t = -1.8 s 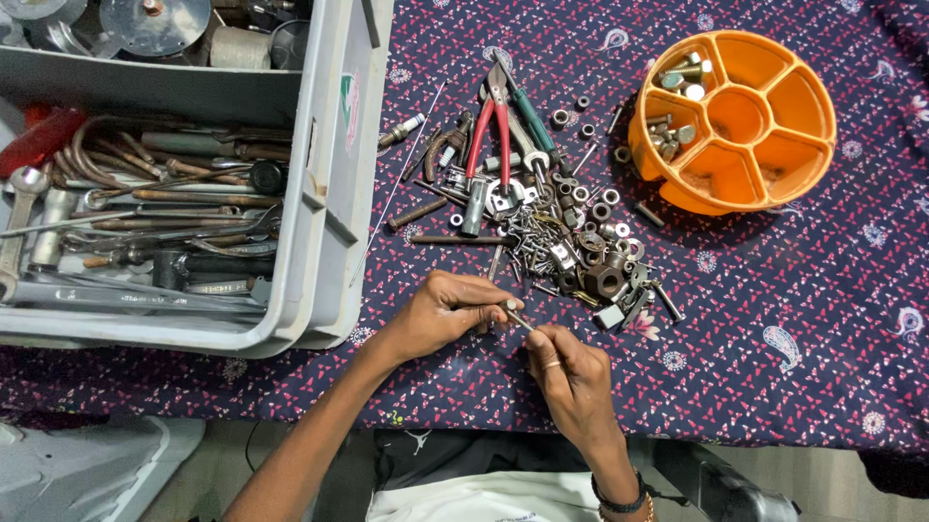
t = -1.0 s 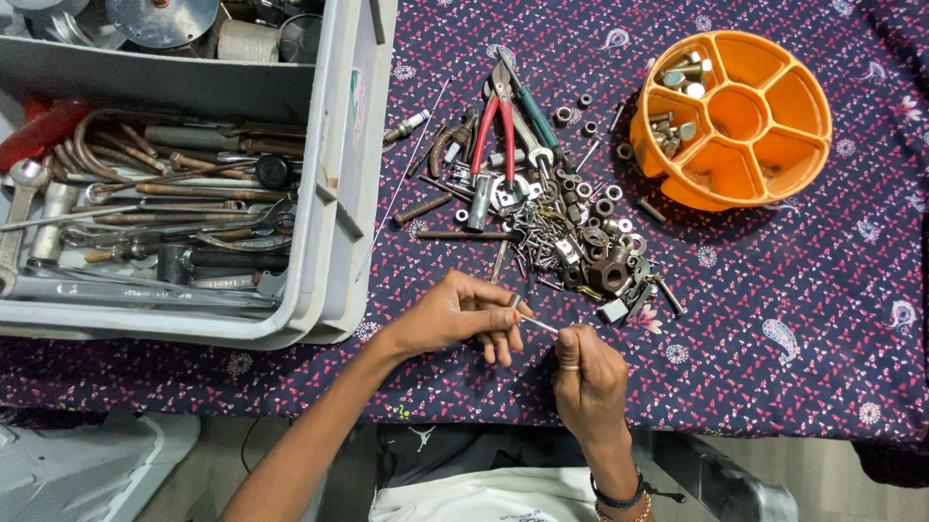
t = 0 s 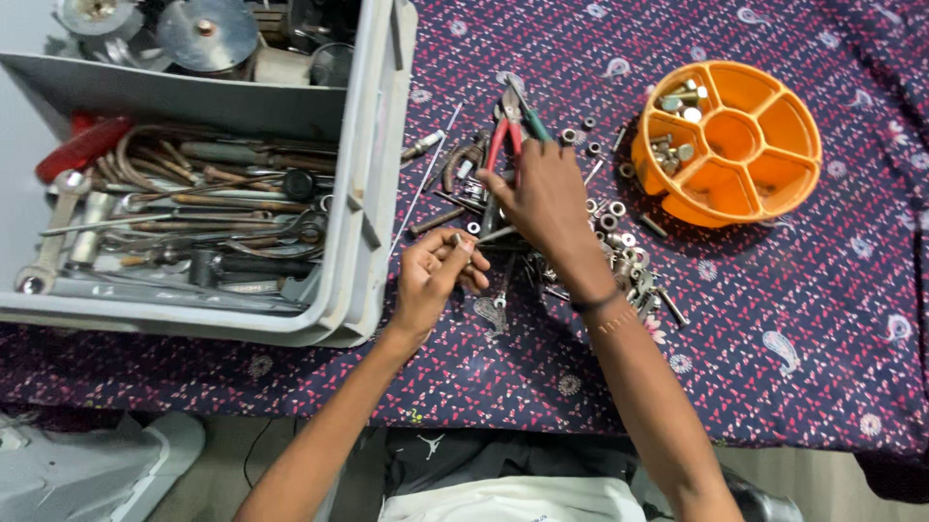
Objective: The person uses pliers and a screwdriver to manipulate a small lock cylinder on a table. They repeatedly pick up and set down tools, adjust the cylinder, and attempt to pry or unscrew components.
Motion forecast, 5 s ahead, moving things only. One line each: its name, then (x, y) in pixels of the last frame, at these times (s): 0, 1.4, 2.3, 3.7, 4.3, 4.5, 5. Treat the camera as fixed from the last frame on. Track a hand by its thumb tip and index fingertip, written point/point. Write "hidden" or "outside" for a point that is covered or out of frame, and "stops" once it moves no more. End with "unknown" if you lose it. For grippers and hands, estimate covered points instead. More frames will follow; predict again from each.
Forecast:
red-handled pliers: (508, 130) (589, 181) (588, 188) (566, 235) (528, 267) (519, 272) (571, 284)
thin metal rod with cylindrical head: (459, 241) (435, 232) (464, 250) hidden hidden hidden (466, 262)
left hand: (466, 243)/(475, 244) (447, 232)/(453, 235) (475, 254)/(489, 235) (453, 238)/(467, 240) (483, 262)/(498, 269) (479, 263)/(494, 274) (461, 250)/(467, 273)
right hand: (483, 177)/(526, 154) (601, 220)/(608, 198) (596, 224)/(603, 198) (604, 276)/(585, 253) (515, 314)/(496, 307) (519, 337)/(492, 316) (610, 334)/(579, 277)

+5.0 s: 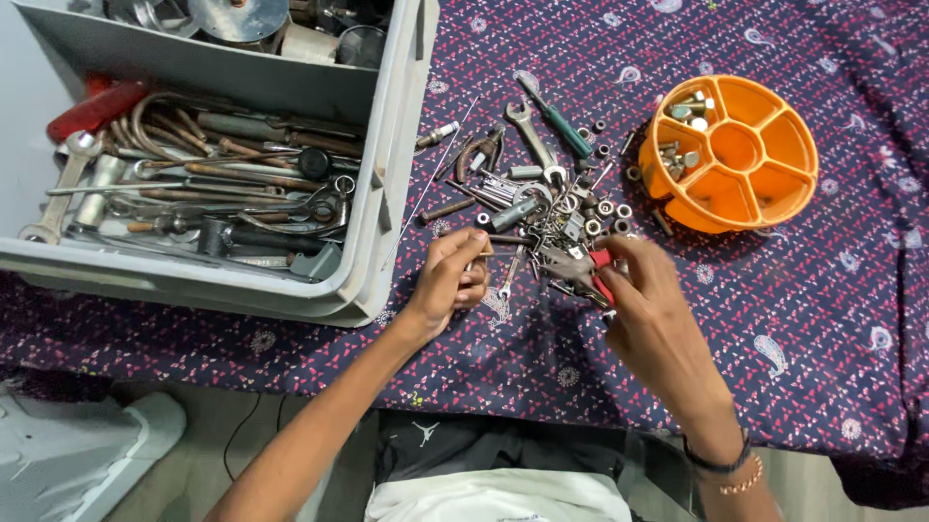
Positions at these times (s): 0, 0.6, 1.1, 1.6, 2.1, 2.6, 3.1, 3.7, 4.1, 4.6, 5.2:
red-handled pliers: (589, 273) (577, 261) (580, 264) (580, 267) (576, 274) (569, 285) stops
thin metal rod with cylindrical head: (483, 249) (500, 259) (500, 255) (499, 253) (495, 258) (490, 267) (493, 265) (491, 263) (491, 263) (492, 263) (495, 271)
left hand: (480, 238)/(483, 261) (478, 232)/(485, 263) (477, 230)/(482, 258) (474, 229)/(481, 255) (467, 232)/(471, 253) (462, 236)/(459, 256) (469, 226)/(464, 258) (468, 225)/(467, 250) (468, 226)/(467, 251) (468, 225)/(465, 251) (475, 231)/(468, 259)
right hand: (622, 324)/(597, 267) (609, 276)/(603, 242) (612, 303)/(605, 275) (611, 313)/(608, 284) (612, 311)/(608, 285) (609, 318)/(612, 306) (601, 319)/(602, 298) (606, 332)/(602, 303) (602, 322)/(603, 304) (604, 334)/(602, 296) (600, 319)/(605, 297)

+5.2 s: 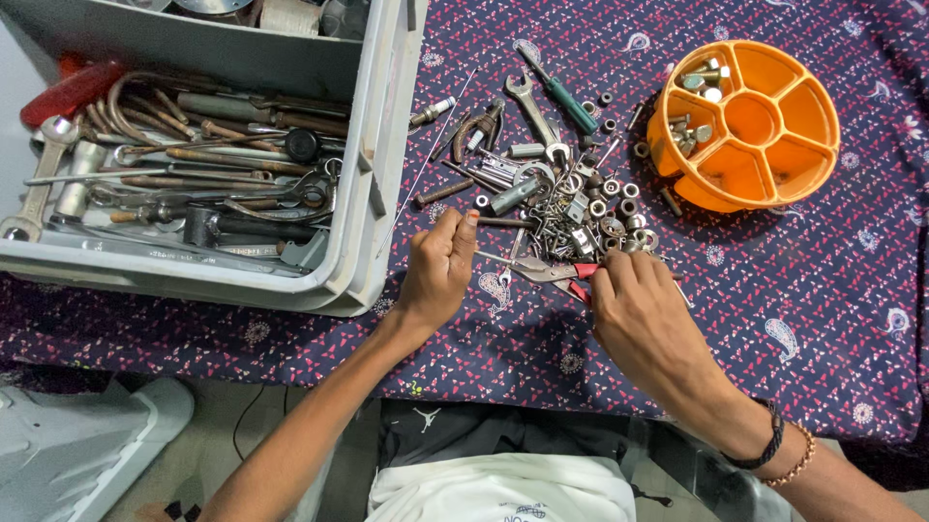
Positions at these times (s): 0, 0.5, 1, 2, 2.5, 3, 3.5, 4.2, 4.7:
red-handled pliers: (572, 276) (568, 283) (588, 287) (591, 292) (560, 280) (600, 298) (578, 285) (568, 296) (636, 286)
thin metal rod with cylindrical head: (493, 258) (509, 271) (490, 246) (524, 271) (507, 252) (488, 231) (523, 266) (531, 267) (622, 257)
left hand: (472, 216)/(465, 246) (491, 234)/(484, 256) (470, 204)/(458, 243) (506, 239)/(522, 265) (506, 243)/(511, 272) (457, 213)/(478, 250) (505, 242)/(504, 287) (506, 247)/(509, 287) (597, 232)/(585, 252)
right hand: (604, 308)/(610, 284) (574, 286)/(598, 277) (593, 307)/(601, 297) (570, 302)/(555, 311) (544, 337)/(506, 310) (607, 334)/(580, 271) (592, 314)/(586, 269) (546, 278)/(573, 262) (587, 274)/(601, 279)

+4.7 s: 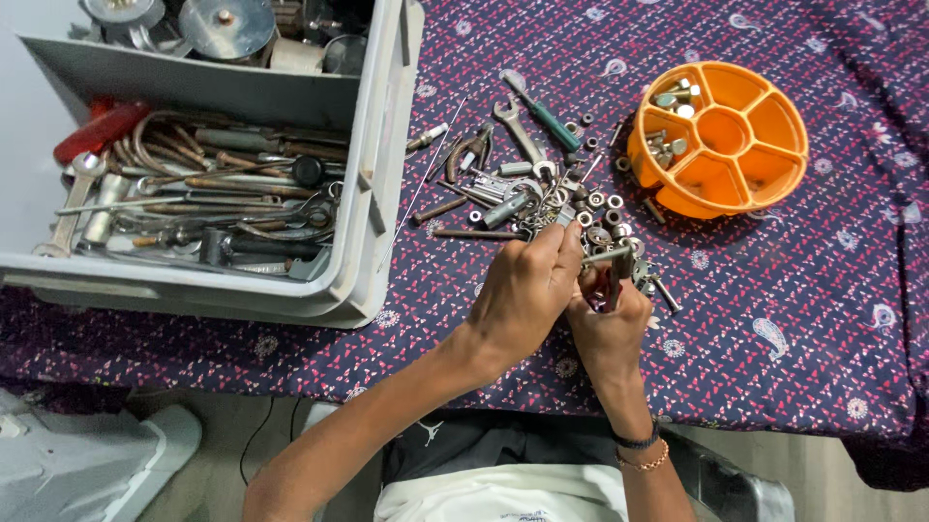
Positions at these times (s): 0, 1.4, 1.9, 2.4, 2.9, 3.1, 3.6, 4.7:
red-handled pliers: (613, 283) (553, 284) (529, 282) stops
thin metal rod with cylindrical head: (601, 258) hidden (528, 307) (477, 266) (465, 243) (480, 231) (509, 234) (482, 240)
left hand: (576, 235)/(567, 255) (479, 197)/(487, 218) (516, 270)/(528, 284) (469, 232)/(483, 243) (471, 232)/(475, 236) (481, 240)/(484, 229) (472, 249)/(488, 227) (466, 259)/(472, 243)
right hand: (575, 280)/(589, 283) (542, 297)/(566, 273) (536, 312)/(548, 307) (491, 265)/(516, 278) (485, 234)/(493, 236) (501, 219)/(501, 218) (526, 213)/(541, 241) (492, 243)/(497, 244)

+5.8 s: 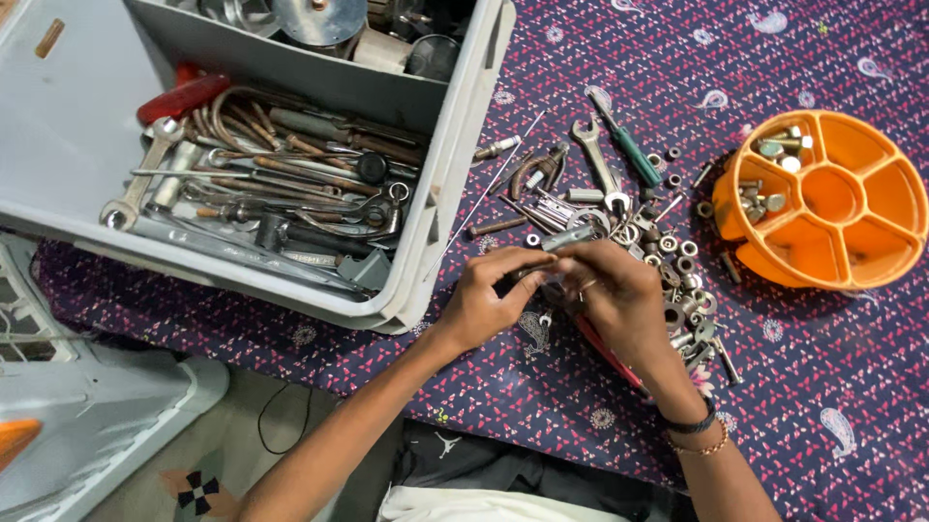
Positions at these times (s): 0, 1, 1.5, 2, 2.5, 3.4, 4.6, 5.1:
thin metal rod with cylindrical head: (537, 268) (545, 267) (609, 231) (591, 272) (574, 312) (632, 345) (649, 319) (611, 371)
long rusty bolt: (546, 253) (546, 253) (546, 253) (546, 253) (546, 253) (547, 263) hidden (519, 249)
left hand: (537, 278)/(546, 257) (538, 275)/(551, 256) (528, 252)/(532, 231) (516, 246)/(521, 239) (523, 255)/(526, 226) (534, 269)/(535, 234) (583, 270)/(577, 257) (514, 360)/(512, 354)
right hand: (568, 266)/(561, 250) (572, 270)/(566, 245) (600, 253)/(591, 241) (594, 320)/(594, 320) (569, 332)/(576, 320) (622, 366)/(623, 357) (657, 337)/(648, 330) (620, 398)/(610, 387)

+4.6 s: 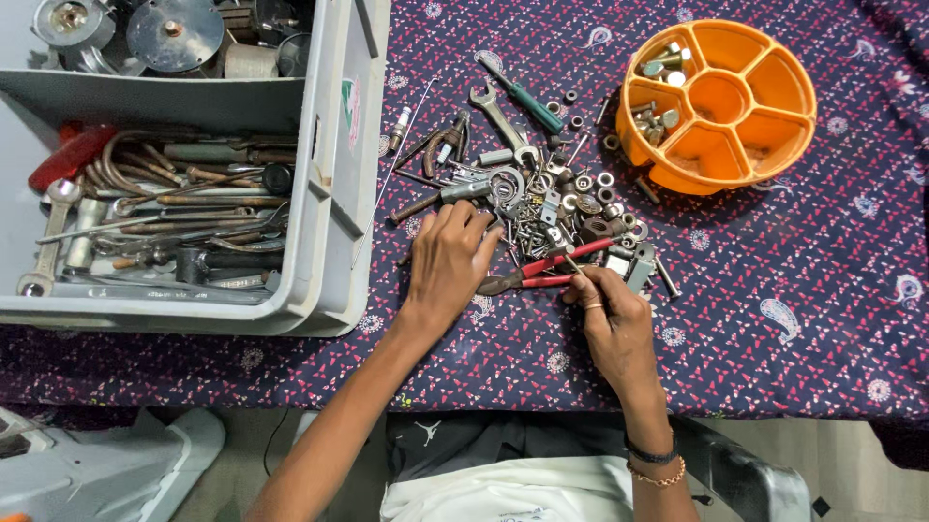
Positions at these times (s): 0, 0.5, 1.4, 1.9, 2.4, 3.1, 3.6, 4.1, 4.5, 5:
thin metal rod with cylindrical head: (570, 264) (542, 323) (490, 330) (505, 330) (489, 341) (505, 333) (532, 323) (695, 265) (676, 265) (683, 264)
small silver bracket with holes: hidden (459, 321) (459, 321) (470, 330) (473, 327) (471, 327) (454, 304) (452, 255) (443, 251) (443, 251)
left hand: (497, 233)/(487, 223) (445, 335)/(442, 330) (443, 340)/(439, 338) (462, 355)/(459, 338) (456, 351)/(451, 341) (456, 348)/(453, 328) (437, 328)/(445, 307) (435, 257)/(446, 232) (579, 266)/(578, 263) (581, 283)/(577, 273)
right hand: (580, 279)/(573, 275) (554, 345)/(545, 338) (496, 360)/(497, 344) (510, 352)/(509, 338) (495, 368)/(496, 354) (514, 357)/(512, 347) (538, 348)/(537, 337) (699, 291)/(688, 287) (689, 286)/(683, 284) (692, 282)/(685, 283)

